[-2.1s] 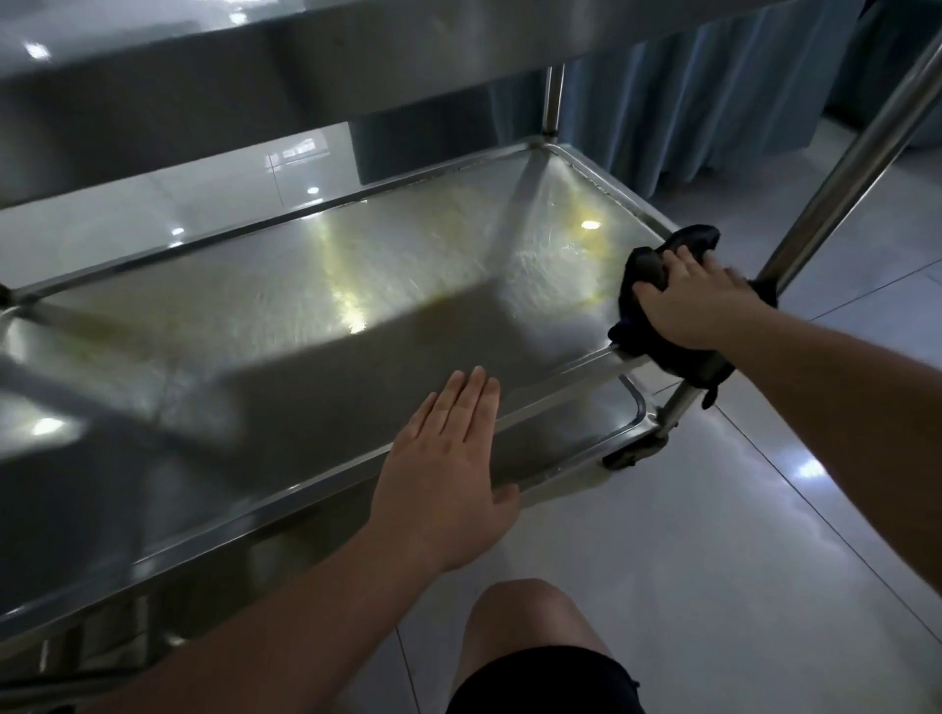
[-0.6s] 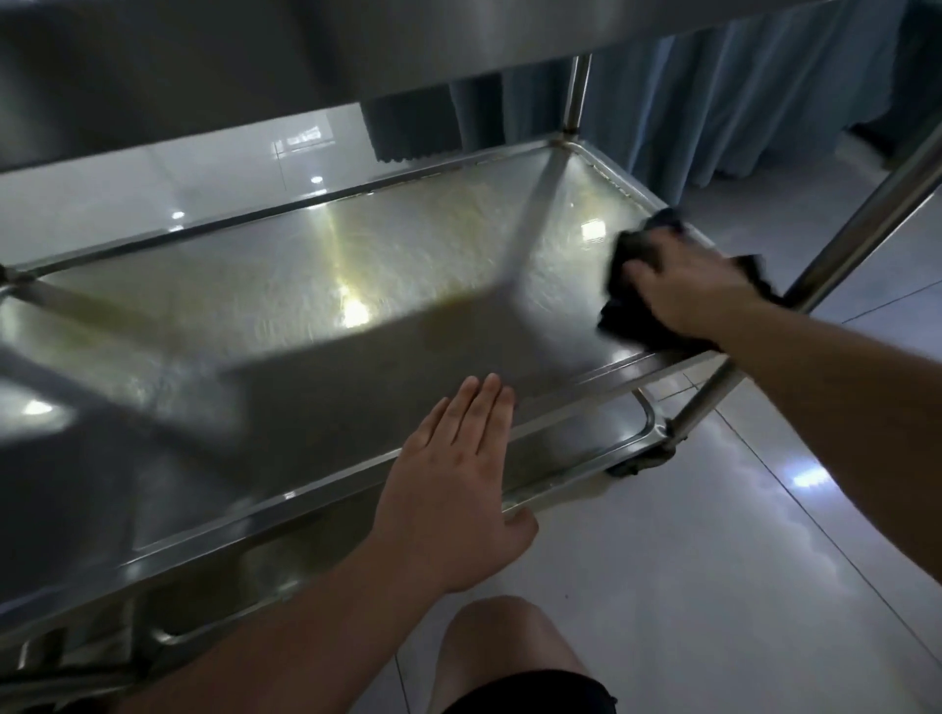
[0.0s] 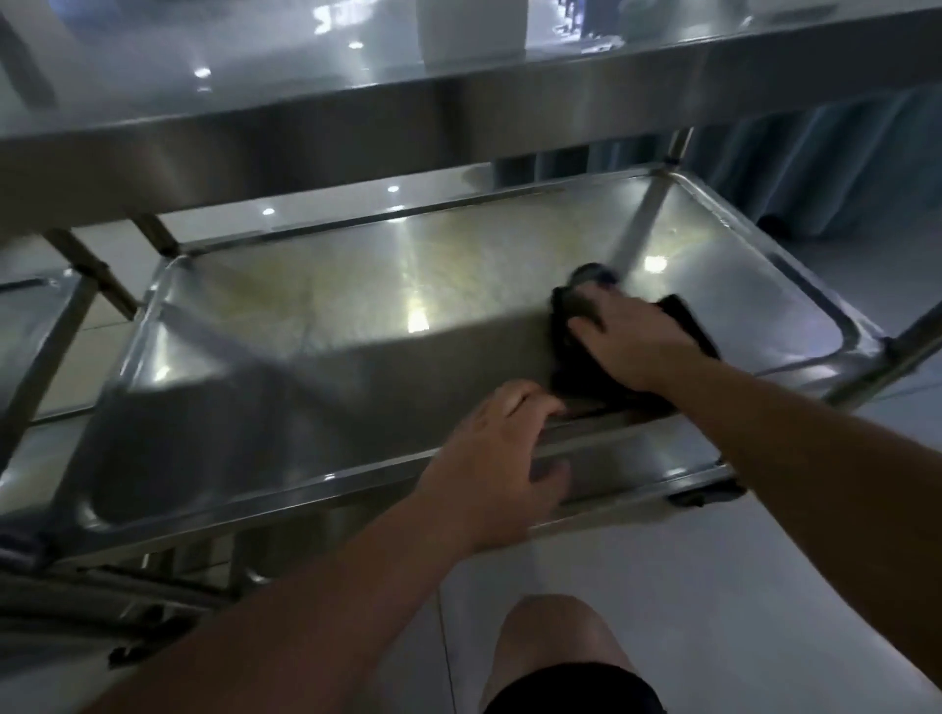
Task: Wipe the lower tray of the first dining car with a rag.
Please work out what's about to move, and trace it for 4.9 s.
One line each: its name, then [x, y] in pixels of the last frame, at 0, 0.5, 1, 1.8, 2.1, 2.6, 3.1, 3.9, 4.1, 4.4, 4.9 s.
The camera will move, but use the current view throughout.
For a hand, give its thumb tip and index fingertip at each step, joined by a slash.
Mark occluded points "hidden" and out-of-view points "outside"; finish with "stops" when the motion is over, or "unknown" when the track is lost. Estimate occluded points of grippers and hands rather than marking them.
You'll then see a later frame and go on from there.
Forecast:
black rag: [615, 345] [435, 385] [558, 333] [358, 386] [373, 375] [190, 464] [185, 492] [342, 616] outside hidden hidden
left hand: [560, 462]/[556, 407] [237, 438]/[205, 415] [245, 437]/[207, 412] [206, 423]/[202, 405] [194, 498]/[181, 437] [142, 642]/[65, 543] [125, 674]/[88, 550] [26, 713]/[69, 588] outside unknown
right hand: [575, 320]/[580, 296] [380, 381]/[390, 334] [521, 303]/[575, 292] [301, 372]/[343, 333] [327, 356]/[355, 319] [135, 476]/[138, 416] [108, 545]/[131, 455] [343, 613]/[339, 602] outside unknown

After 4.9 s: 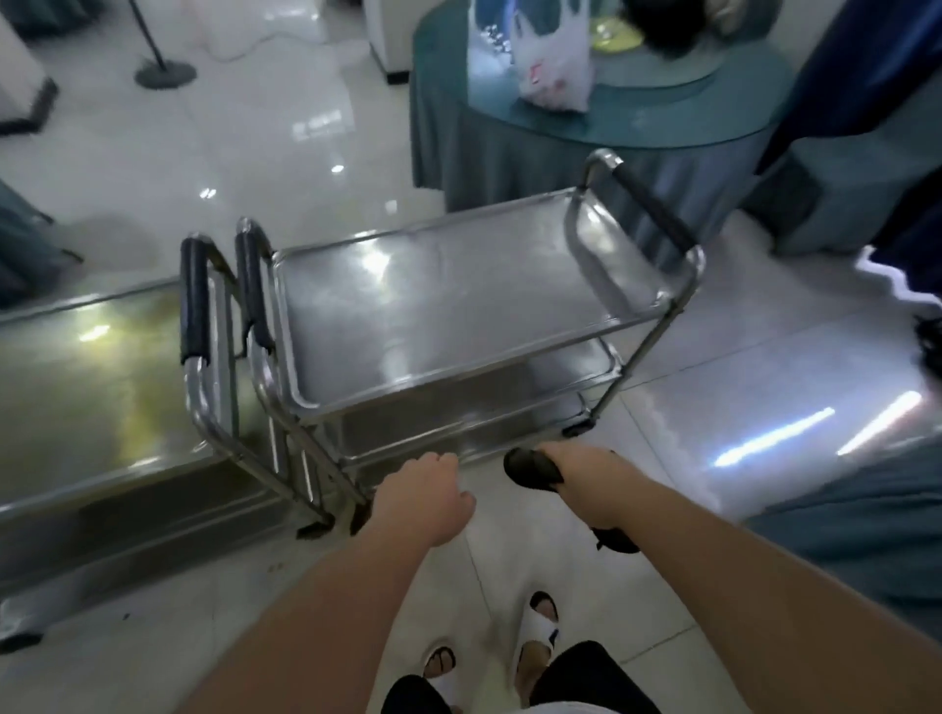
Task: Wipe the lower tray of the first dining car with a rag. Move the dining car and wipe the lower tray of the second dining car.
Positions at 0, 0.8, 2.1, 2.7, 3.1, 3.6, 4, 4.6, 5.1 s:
black rag: [553, 483] outside [841, 164] [682, 103] [581, 82] [508, 149] [536, 183] [555, 196] [536, 170]
left hand: [467, 488]/[452, 463] [890, 388]/[853, 363] [765, 158]/[746, 158] [654, 112]/[636, 124] [563, 115]/[544, 131] [539, 173]/[535, 193] [592, 170]/[591, 194] [600, 174]/[609, 197] [567, 140]/[578, 158]
right hand: [559, 481]/[538, 466] outside [842, 155]/[824, 158] [688, 98]/[668, 102] [587, 75]/[575, 83] [507, 140]/[502, 153] [531, 174]/[530, 188] [548, 190]/[557, 203] [533, 170]/[540, 172]

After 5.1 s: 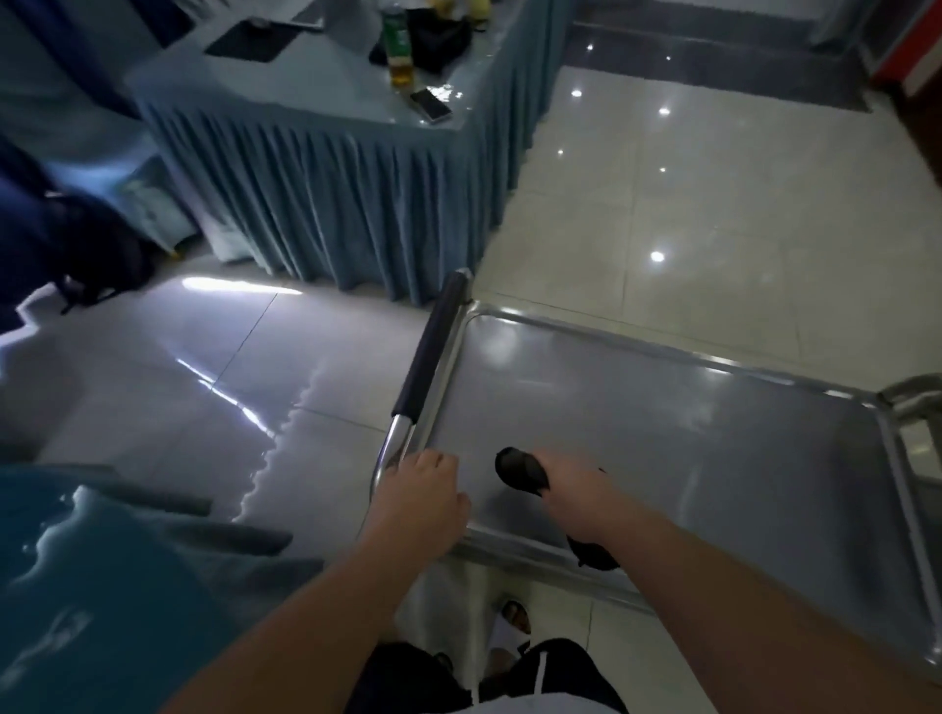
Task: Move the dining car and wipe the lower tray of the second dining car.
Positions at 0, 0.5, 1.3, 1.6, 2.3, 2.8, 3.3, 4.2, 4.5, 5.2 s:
black rag: [536, 486] [501, 644] [500, 615] [468, 540] [440, 512] [500, 460] [496, 445] [467, 424] [442, 511] [447, 526]
left hand: [461, 488]/[453, 467] [411, 630]/[403, 604] [428, 593]/[405, 569] [415, 543]/[390, 523] [410, 510]/[410, 519] [413, 510]/[410, 514] [412, 512]/[410, 519] stops
right hand: [545, 485]/[533, 478] [510, 644]/[487, 616] [499, 607]/[489, 580] [469, 540]/[463, 513] [422, 522]/[412, 504] [485, 459]/[492, 439] [483, 442]/[487, 426] [447, 424]/[457, 402] [421, 525]/[412, 502] [429, 538]/[427, 515]

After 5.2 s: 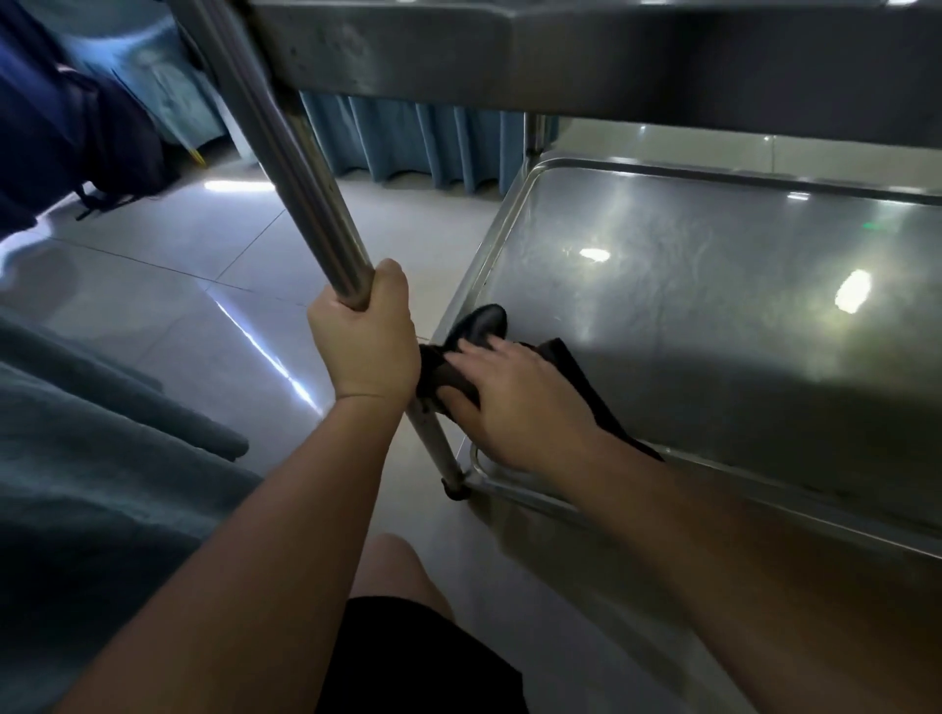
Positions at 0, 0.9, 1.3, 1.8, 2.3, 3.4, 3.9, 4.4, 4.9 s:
black rag: [493, 374] [711, 455] outside outside outside outside outside outside outside
left hand: [393, 269]/[389, 303] [558, 437]/[542, 411] [724, 441]/[717, 407] outside outside outside outside outside outside
right hand: [449, 387]/[451, 353] [682, 484]/[661, 435] [910, 544]/[891, 494] outside outside outside outside outside outside

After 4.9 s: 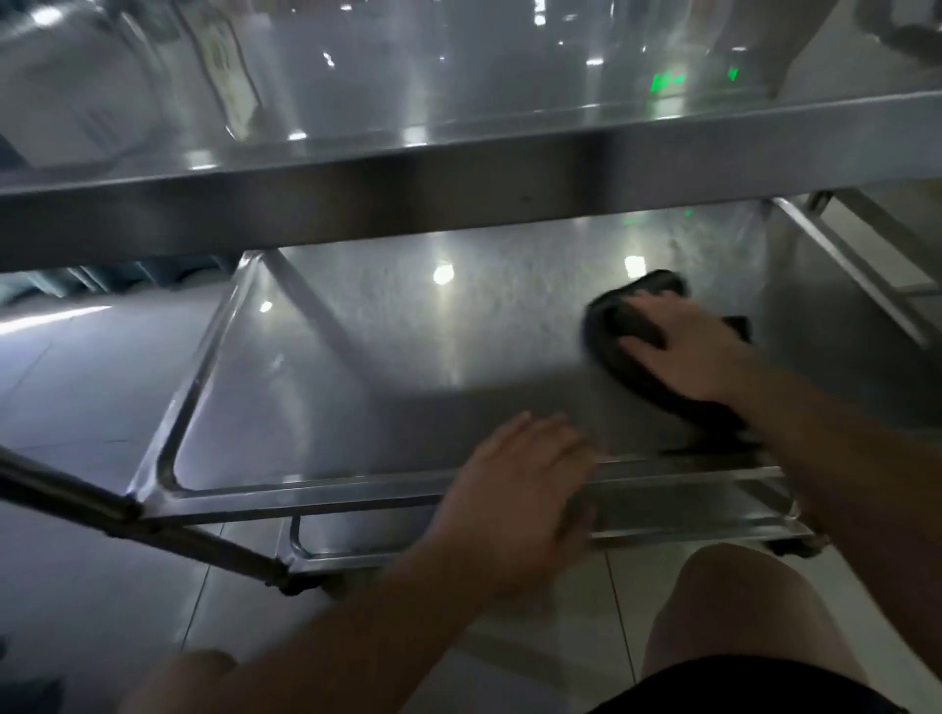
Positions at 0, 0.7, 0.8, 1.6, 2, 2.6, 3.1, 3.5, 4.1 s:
black rag: [659, 347] [624, 383] [710, 357] [715, 361] [689, 362] [425, 485] [440, 609] [402, 504] [308, 533]
left hand: [586, 508]/[589, 446] [348, 412]/[337, 382] [356, 412]/[345, 382] [354, 418]/[347, 386] [357, 415]/[352, 392] [317, 399]/[334, 413] [357, 595]/[360, 592] [286, 608]/[291, 607] [252, 538]/[254, 546]
right hand: [624, 340]/[627, 306] [582, 385]/[597, 342] [660, 334]/[690, 310] [664, 339]/[703, 310] [636, 345]/[671, 312] [425, 513]/[376, 482] [414, 610]/[381, 594] [375, 485]/[374, 475] [261, 540]/[255, 515]

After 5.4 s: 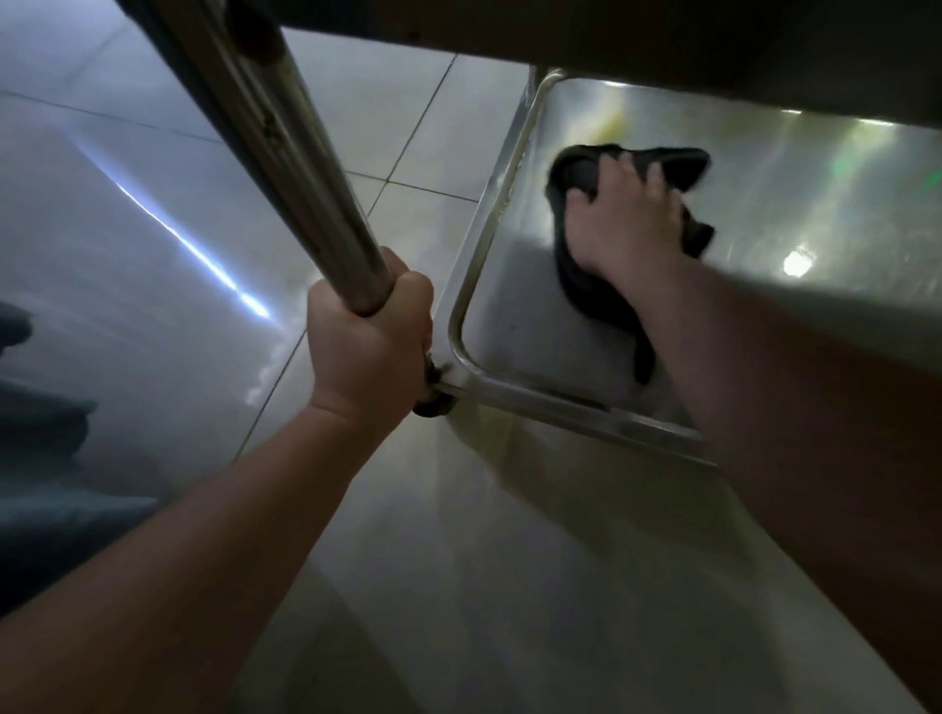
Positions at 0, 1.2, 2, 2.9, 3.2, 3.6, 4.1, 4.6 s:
black rag: [621, 233] [515, 346] [835, 453] outside outside outside outside outside
left hand: [422, 291]/[417, 312] [419, 289]/[408, 315] [557, 490]/[547, 497] outside outside outside outside outside
right hand: [571, 189]/[602, 156] [462, 386]/[463, 323] [809, 510]/[769, 434] outside outside outside outside outside

